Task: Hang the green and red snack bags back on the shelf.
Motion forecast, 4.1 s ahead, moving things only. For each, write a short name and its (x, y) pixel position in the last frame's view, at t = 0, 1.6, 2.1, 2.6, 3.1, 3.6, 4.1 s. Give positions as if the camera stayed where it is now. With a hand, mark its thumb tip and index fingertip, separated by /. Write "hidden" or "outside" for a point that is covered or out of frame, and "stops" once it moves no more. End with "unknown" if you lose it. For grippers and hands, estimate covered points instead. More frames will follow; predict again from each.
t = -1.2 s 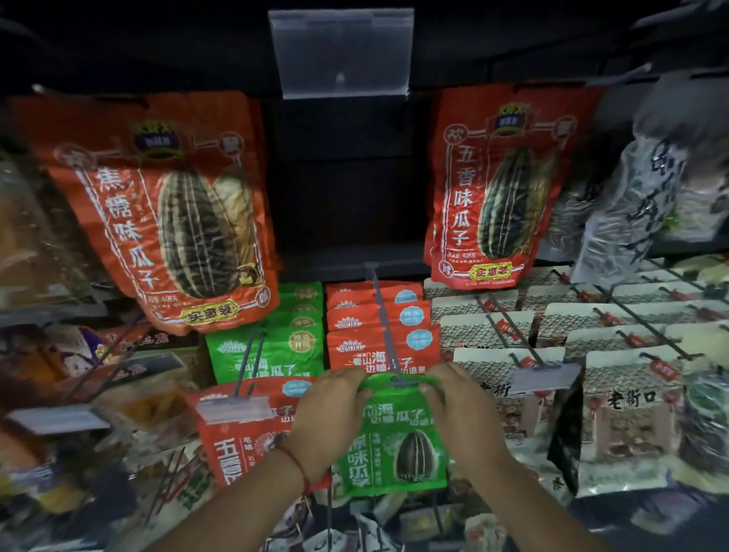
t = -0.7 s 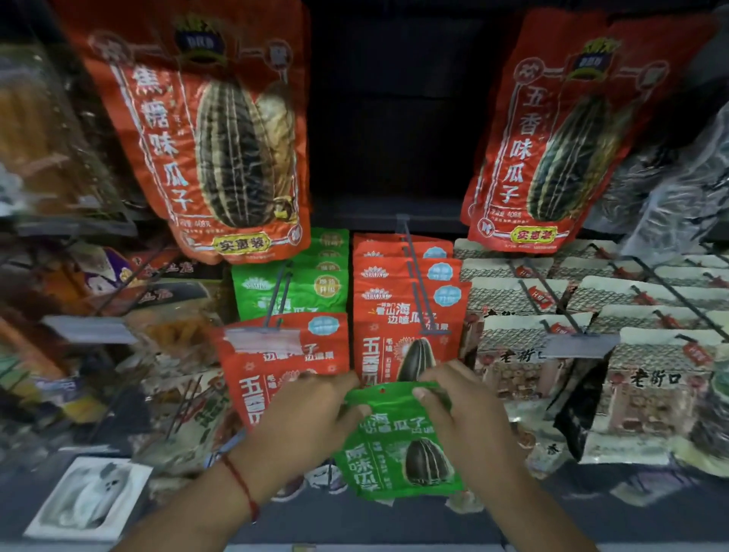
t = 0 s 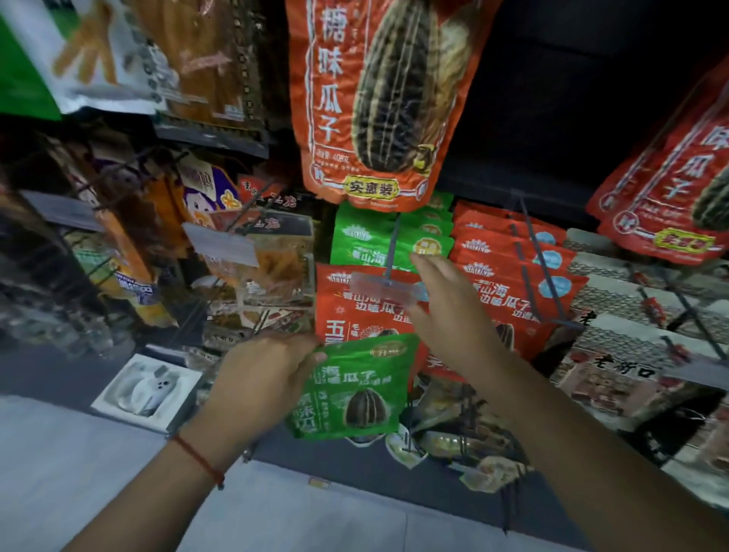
green sunflower seed bag: (353, 387) hidden hidden hidden (358, 318) stops
red sunflower seed bag: (364, 315) hidden hidden hidden (480, 450) (495, 413) (492, 368)

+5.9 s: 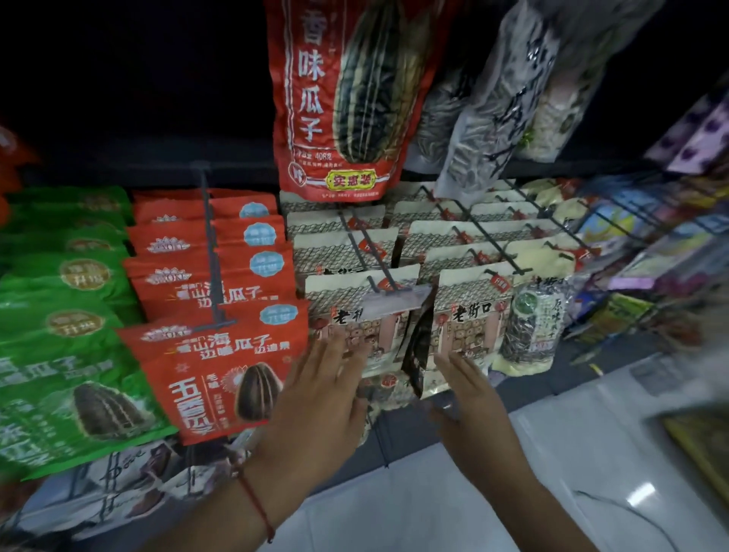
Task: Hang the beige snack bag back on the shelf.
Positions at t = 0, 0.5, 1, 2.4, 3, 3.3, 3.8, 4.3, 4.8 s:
beige snack bag with storefront print: (469, 328) (469, 328) (462, 329) (406, 397) (331, 413) (327, 400) (349, 382) (373, 343) (370, 331)
beige snack bag with storefront print: (359, 321) (359, 321) (359, 321) (359, 321) (363, 321) (388, 340) (482, 380) (504, 407) (495, 407)
left hand: (367, 385)/(369, 328) (461, 363)/(466, 304) (483, 281)/(466, 253) (415, 361)/(396, 377) (318, 380)/(303, 403) (317, 357)/(313, 376) (348, 331)/(330, 354) (355, 308)/(364, 320) (355, 316)/(358, 270)
right hand: (425, 398)/(433, 349) (497, 333)/(507, 295) (516, 282)/(523, 236) (468, 310)/(450, 290) (392, 296)/(379, 281) (404, 296)/(383, 302) (509, 341)/(502, 342) (545, 378)/(536, 368) (546, 375)/(522, 373)

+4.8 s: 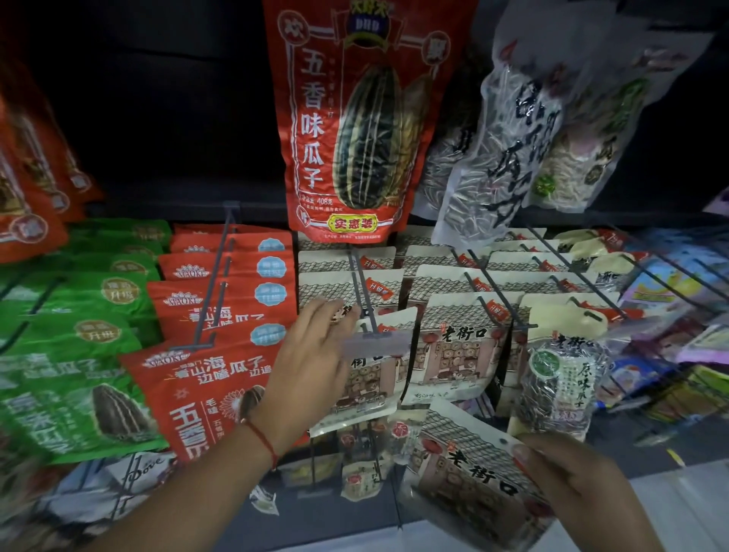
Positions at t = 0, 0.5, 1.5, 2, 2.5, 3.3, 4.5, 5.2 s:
beige snack bag with storefront print: (362, 373) (345, 375) stops
beige snack bag with storefront print: (476, 478) (458, 475) (486, 389) (475, 383) (461, 378) stops
cream and clear sunflower seed bag: (560, 373) (560, 373) (560, 373) (560, 373) (560, 373) (560, 373) (578, 384) (667, 431)
left hand: (342, 356)/(349, 311) (362, 451)/(364, 410) (500, 334)/(482, 351) (477, 329)/(473, 337) (472, 389)/(466, 334) (584, 398)/(566, 345) (567, 337)/(588, 350) (703, 384)/(691, 385)
right hand: (525, 450)/(511, 444) (491, 444)/(498, 458) (517, 331)/(507, 328) (501, 330)/(492, 324) (517, 361)/(519, 322) (635, 397)/(635, 351) (622, 329)/(626, 332) outside/(726, 386)

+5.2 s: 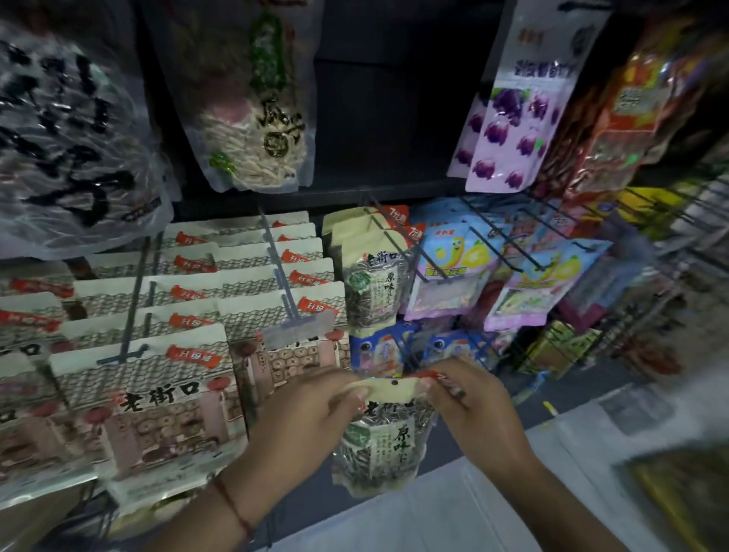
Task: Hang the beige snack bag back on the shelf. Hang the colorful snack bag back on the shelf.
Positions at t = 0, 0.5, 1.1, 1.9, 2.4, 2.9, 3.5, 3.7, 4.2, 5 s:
cream and clear sunflower seed bag: (382, 435) (410, 368) (423, 330) (404, 328) (392, 323) stops
light blue and lilac marshmallow bag: (544, 285) (544, 285) (544, 285) (544, 285) (544, 285) (544, 285) (544, 285) (544, 285) (538, 287) (528, 329)
left hand: (368, 387)/(374, 386) (417, 314)/(418, 318) (433, 270)/(415, 292) (399, 307)/(382, 274) (428, 398)/(390, 350) (470, 412)/(425, 357) (592, 303)/(583, 259) (589, 283)/(579, 242) (577, 252)/(562, 243) (546, 290)/(542, 285)
right hand: (423, 377)/(414, 379) (459, 320)/(460, 326) (451, 271)/(451, 277) (448, 273)/(435, 269) (487, 354)/(479, 318) (502, 376)/(496, 337) (619, 295)/(618, 261) (619, 268)/(621, 230) (597, 248)/(590, 243) (574, 276)/(575, 281)

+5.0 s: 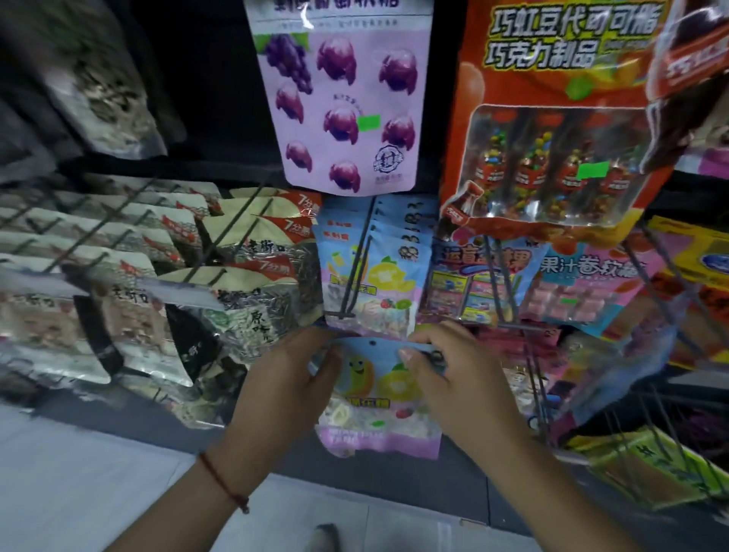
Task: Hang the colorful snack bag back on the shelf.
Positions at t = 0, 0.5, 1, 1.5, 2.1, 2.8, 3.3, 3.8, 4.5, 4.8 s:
light blue and lilac marshmallow bag: (379, 396) (358, 360) (371, 322) (345, 326) stops
colorful blue and pink candy bag: (621, 364) (621, 364) (621, 364) (621, 364) (621, 364) (621, 364) (623, 380) (618, 430) (537, 445) (487, 389)
left hand: (340, 349)/(350, 341) (320, 302)/(328, 306) (323, 280)/(334, 274) (321, 352)/(335, 311) (439, 434)/(438, 375) (671, 421)/(641, 338) (643, 353)/(641, 351) (641, 384)/(637, 370) (521, 393)/(531, 406) (471, 335)/(466, 357)
right hand: (403, 347)/(404, 355) (374, 308)/(373, 314) (376, 283)/(384, 288) (390, 338)/(420, 281) (493, 436)/(507, 376) (725, 466)/outside outside outside (624, 414)/(670, 455) (554, 340)/(566, 360)

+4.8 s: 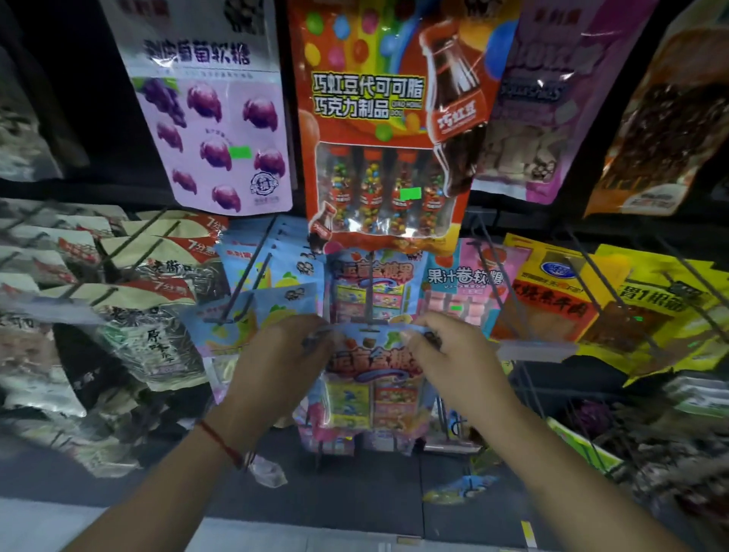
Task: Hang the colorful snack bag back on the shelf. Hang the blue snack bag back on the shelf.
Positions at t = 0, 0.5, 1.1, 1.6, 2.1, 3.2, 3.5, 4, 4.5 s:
colorful blue and pink candy bag: (371, 385) (367, 342) (375, 345) stops
dark blue candy machine bag: (315, 406) (315, 406) (315, 406) (315, 406) (315, 406) (311, 411) (306, 425) (278, 491) (251, 501)
left hand: (338, 331)/(331, 350) (334, 296)/(330, 296) (311, 347)/(310, 291) (235, 465)/(251, 408) outside/(215, 496) (293, 430)/(291, 398) (295, 439)/(296, 409) (262, 508)/(253, 465) (232, 521)/(213, 486)
right hand: (404, 331)/(417, 349) (392, 294)/(396, 308) (388, 334)/(417, 289) (320, 474)/(346, 413) outside/(317, 545) (323, 423)/(335, 412) (321, 434)/(326, 429) (312, 490)/(315, 473) (281, 502)/(292, 476)

